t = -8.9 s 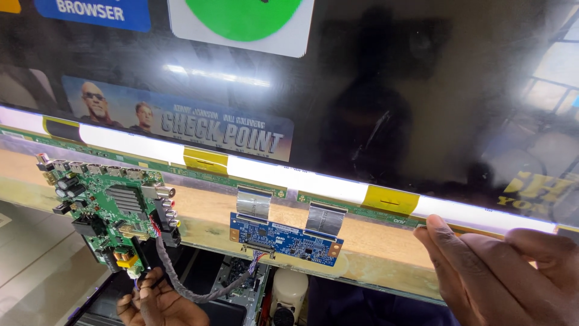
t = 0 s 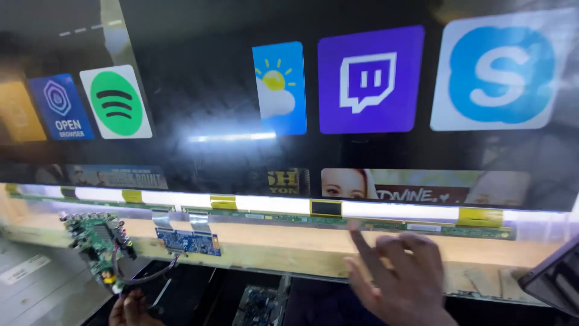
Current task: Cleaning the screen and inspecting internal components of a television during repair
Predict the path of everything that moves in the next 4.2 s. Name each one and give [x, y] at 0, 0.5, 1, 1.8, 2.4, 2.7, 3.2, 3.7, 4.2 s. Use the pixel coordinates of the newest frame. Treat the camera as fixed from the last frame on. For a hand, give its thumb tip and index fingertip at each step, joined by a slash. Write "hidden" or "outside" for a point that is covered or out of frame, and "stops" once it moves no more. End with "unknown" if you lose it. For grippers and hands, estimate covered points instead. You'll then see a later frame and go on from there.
green main circuit board with attached power lead: hidden hidden [111, 248] [135, 234] [135, 237] [140, 236] [163, 231] [148, 235] [208, 228]
right hand: [347, 256]/[355, 226] [325, 246]/[331, 211] [326, 245]/[327, 217] [236, 258]/[229, 217] [227, 264]/[220, 223] [178, 260]/[155, 223] [141, 248]/[122, 212] [127, 231]/[90, 209] [91, 222]/[55, 208]

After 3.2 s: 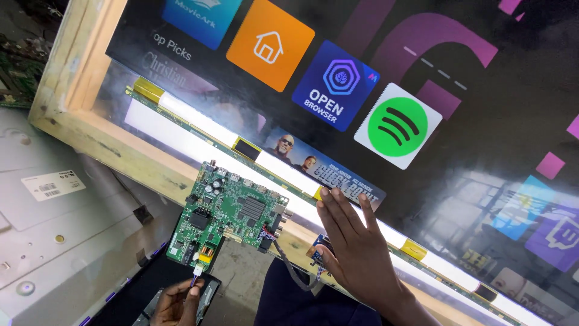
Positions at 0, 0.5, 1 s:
green main circuit board with attached power lead: [228, 213] [229, 214] [250, 226]
left hand: [196, 287]/[194, 282] [192, 288]/[193, 285] [195, 302]/[209, 297]
right hand: [314, 248]/[318, 204] [332, 231]/[318, 193] [271, 194]/[240, 157]

